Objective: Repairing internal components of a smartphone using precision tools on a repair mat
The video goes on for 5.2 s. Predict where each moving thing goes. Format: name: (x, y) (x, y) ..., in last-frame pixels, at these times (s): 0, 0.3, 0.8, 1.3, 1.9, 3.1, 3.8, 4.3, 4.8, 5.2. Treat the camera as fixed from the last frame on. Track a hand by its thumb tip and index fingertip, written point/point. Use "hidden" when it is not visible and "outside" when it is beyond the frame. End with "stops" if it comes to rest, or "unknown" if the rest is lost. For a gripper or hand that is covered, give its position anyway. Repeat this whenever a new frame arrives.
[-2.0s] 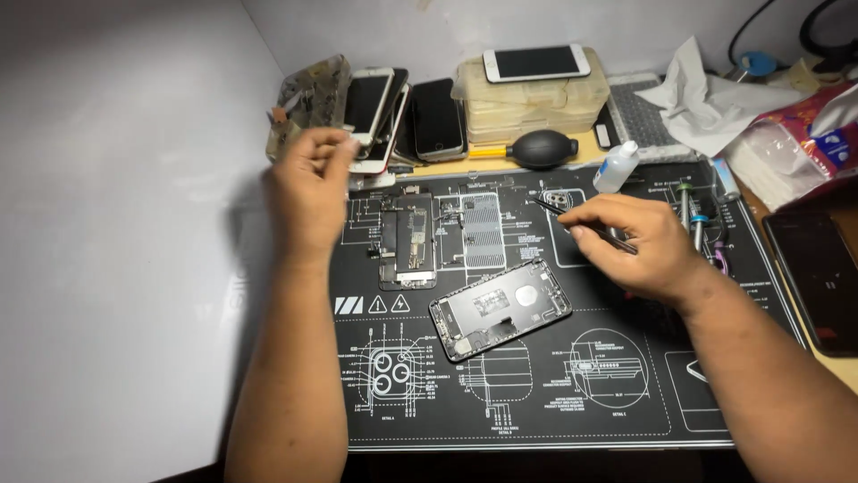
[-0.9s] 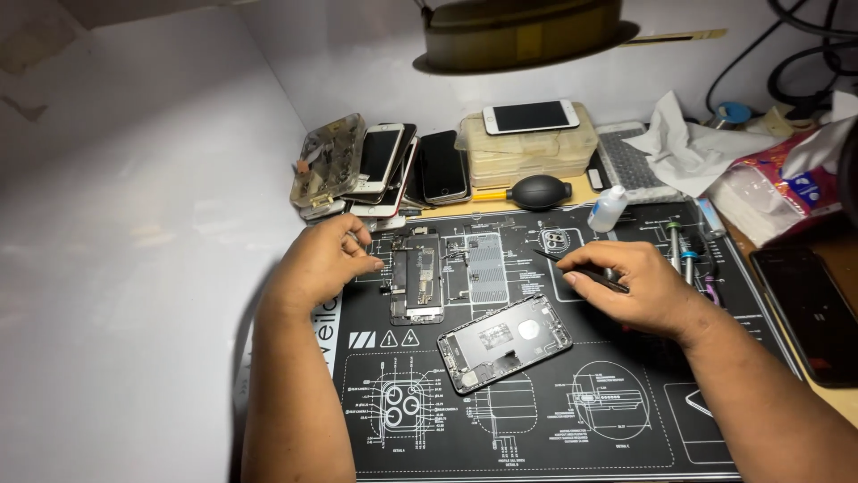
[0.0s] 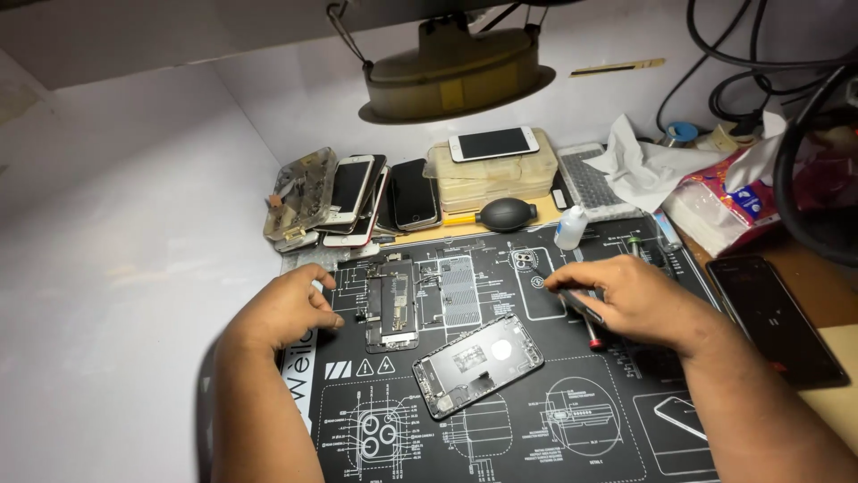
opened phone rear housing: (477, 366) (477, 366) (477, 366) (488, 357) (514, 347) (499, 334) stops
black tweezers: (568, 294) (583, 283) (562, 270) (553, 268) hidden hidden hidden hidden hidden hidden
left hand: (335, 324)/(331, 292) (337, 332)/(330, 306) (388, 297)/(388, 288) (472, 424)/(462, 328) (478, 380)/(504, 298) (461, 377)/(475, 288) stops
right hand: (568, 296)/(550, 285) (567, 286)/(559, 281) (554, 276)/(547, 273) (549, 286)/(543, 280) (555, 289)/(540, 291) (523, 345)/(520, 342) (527, 336)/(523, 334) (530, 346)/(517, 342) stops

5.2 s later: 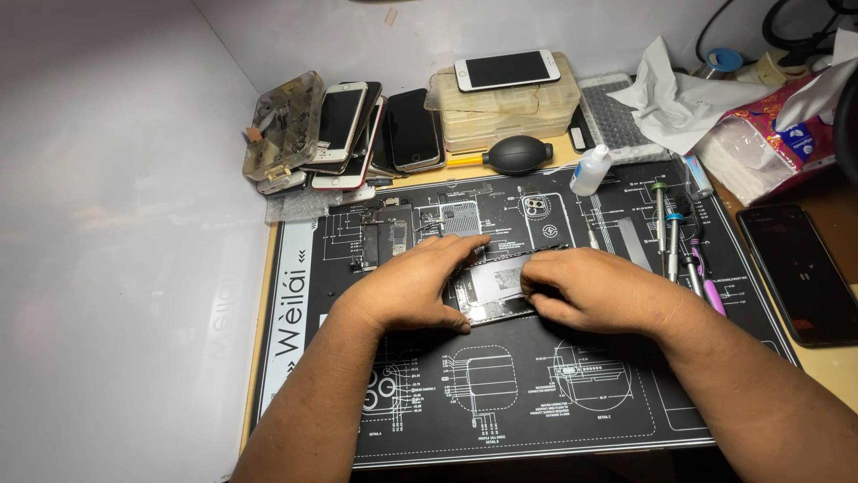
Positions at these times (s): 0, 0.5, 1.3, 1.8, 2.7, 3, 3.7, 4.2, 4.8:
opened phone rear housing: (505, 288) (516, 287) (524, 324) (525, 325) (546, 319) (552, 312) (528, 306) stops
black tweezers: hidden hidden (606, 206) hidden hidden hidden (646, 240) stops
red-capped precision screwdriver: (593, 240) (593, 240) (593, 240) (593, 240) (609, 253) (560, 223) (501, 268) stops
left hand: (467, 333)/(483, 237) (466, 332)/(467, 244) (472, 365)/(489, 291) (469, 365)/(486, 297) (477, 345)/(497, 254) (484, 323)/(508, 238) (491, 325)/(511, 238) (489, 327)/(507, 242) (491, 326)/(505, 242)
right hand: (537, 301)/(530, 296) (566, 259)/(558, 248) (608, 219)/(601, 194) (625, 230)/(636, 199) (605, 249)/(600, 211) (546, 256)/(540, 242) (516, 295)/(503, 225) (515, 295)/(497, 235) (515, 297)/(492, 238)

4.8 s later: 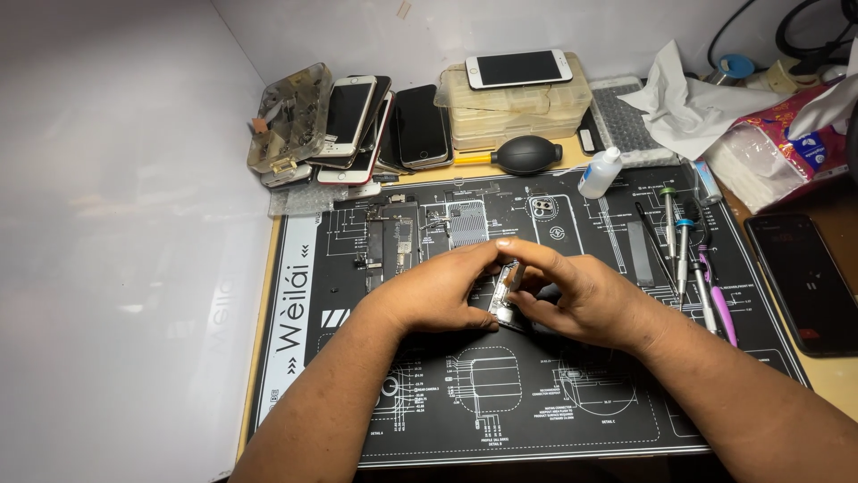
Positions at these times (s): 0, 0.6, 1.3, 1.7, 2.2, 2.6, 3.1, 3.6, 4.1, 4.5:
opened phone rear housing: (536, 309) (543, 317) (540, 319) (539, 317) (545, 316) (544, 317) (547, 315) (566, 317) stops
red-capped precision screwdriver: (513, 276) (515, 285) (515, 283) (521, 274) (535, 259) (524, 268) (533, 260) (573, 231) stops
left hand: (496, 328)/(512, 243) (494, 328)/(515, 234) (495, 326)/(517, 236) (497, 330)/(513, 246) (492, 303)/(503, 266) (493, 310)/(500, 272) (493, 310)/(498, 283) (506, 319)/(502, 305) (500, 302)/(500, 301) (493, 254)/(485, 251)
right hand: (521, 299)/(501, 239) (516, 291)/(495, 266) (517, 300)/(497, 250) (525, 290)/(504, 233) (535, 276)/(532, 210) (529, 282)/(513, 221) (535, 278)/(527, 208) (567, 254)/(578, 176) stops

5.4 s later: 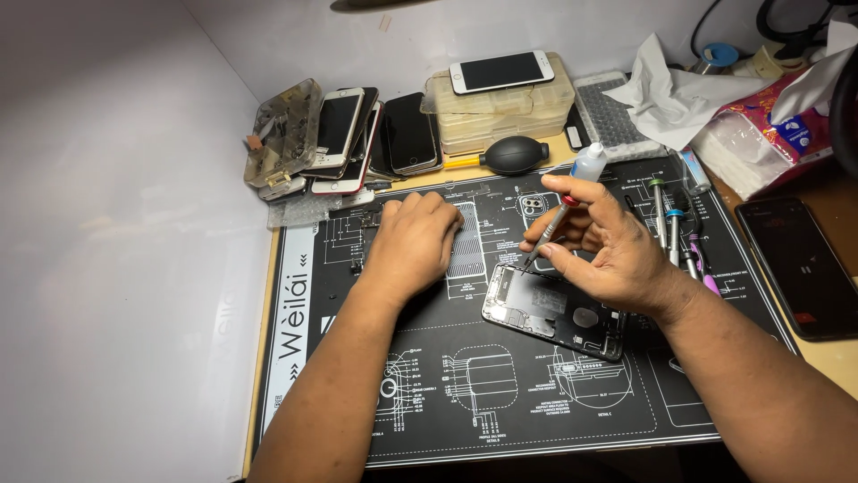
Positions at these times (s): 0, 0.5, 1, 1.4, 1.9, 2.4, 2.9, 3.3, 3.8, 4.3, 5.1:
red-capped precision screwdriver: (548, 232) (529, 237) (528, 235) (519, 246) (520, 242) (521, 241) (523, 241) (530, 233) (537, 221) (532, 225) (531, 229)
left hand: (456, 226)/(454, 223) (492, 297)/(496, 285) (498, 308)/(501, 299) (499, 307)/(502, 298) (500, 307)/(503, 297) (497, 306)/(503, 296) (498, 306)/(501, 296) (498, 307)/(503, 297) (497, 271)/(498, 255) (465, 234)/(457, 233) (467, 236)/(465, 233)
right hand: (547, 252)/(546, 179) (530, 254)/(521, 192) (530, 251)/(522, 191) (513, 259)/(501, 214) (524, 244)/(503, 203) (525, 250)/(503, 202) (525, 254)/(506, 199) (531, 251)/(526, 186) (531, 241)/(548, 167) (527, 243)/(534, 174) (530, 247)/(527, 180)

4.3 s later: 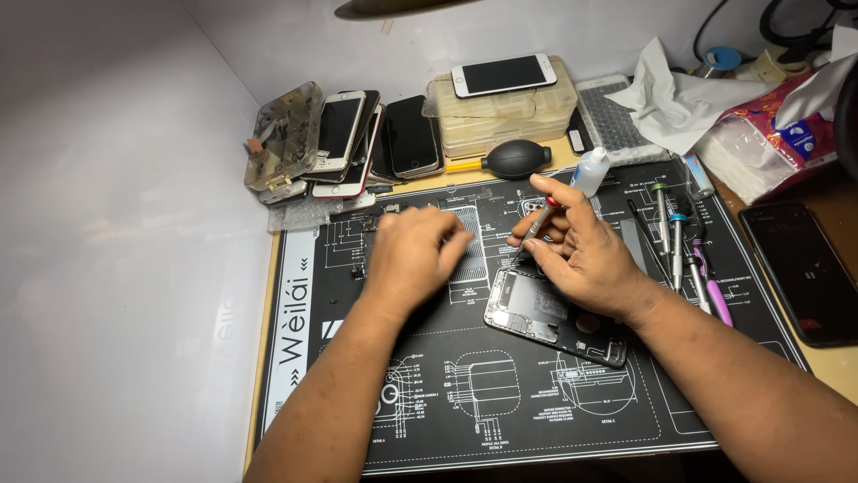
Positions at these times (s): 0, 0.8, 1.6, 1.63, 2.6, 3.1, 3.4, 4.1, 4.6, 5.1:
red-capped precision screwdriver: (535, 229) (534, 233) (532, 234) (532, 234) (520, 247) (520, 246) (520, 241) (541, 225) stops
left hand: (466, 237)/(459, 236) (468, 240)/(467, 236) (460, 234)/(462, 229) (462, 236)/(464, 231) (507, 306)/(499, 267) (505, 306)/(499, 267) (505, 305)/(499, 267) (504, 280)/(499, 257) (502, 273)/(496, 268) (459, 228)/(454, 227)
right hand: (529, 247)/(536, 178) (532, 251)/(530, 184) (530, 254)/(527, 186) (529, 254)/(526, 187) (512, 260)/(502, 215) (513, 259)/(502, 210) (518, 261)/(509, 205) (536, 243)/(550, 172) stops

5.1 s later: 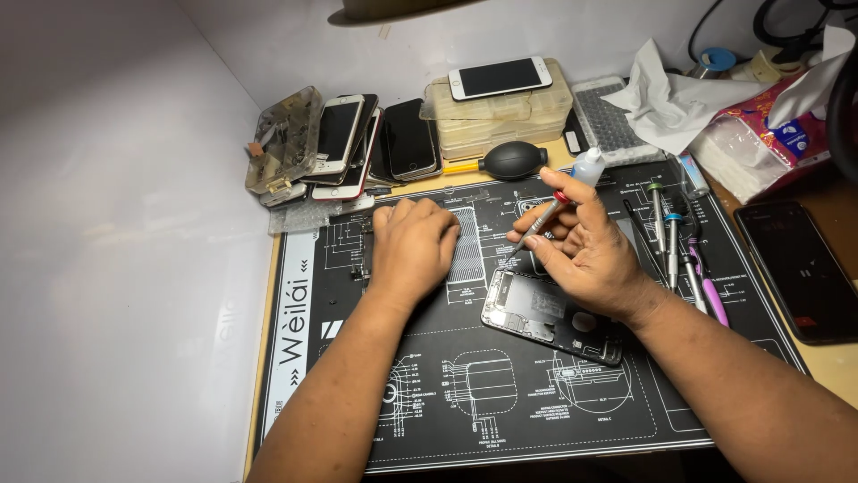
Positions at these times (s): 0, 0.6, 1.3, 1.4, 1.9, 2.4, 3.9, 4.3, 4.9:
opened phone rear housing: (552, 318) (552, 318) (554, 318) (555, 318) (554, 319) (553, 317) (547, 320) (538, 336) (517, 326)
red-capped precision screwdriver: (538, 225) (535, 228) (542, 226) (542, 227) (531, 231) (538, 228) (499, 247) (492, 268) (490, 266)
left hand: (457, 229)/(452, 228) (460, 234)/(460, 231) (495, 280)/(491, 268) (509, 289)/(491, 268) (511, 297)/(494, 268) (489, 278)/(490, 258) (482, 295)/(488, 257) (481, 309)/(481, 269) (475, 301)/(482, 267)
right hand: (530, 243)/(545, 172) (529, 246)/(537, 177) (538, 243)/(545, 171) (538, 244)/(541, 171) (526, 252)/(520, 186) (533, 244)/(537, 175) (494, 255)/(476, 213) (495, 260)/(476, 223) (501, 263)/(482, 220)

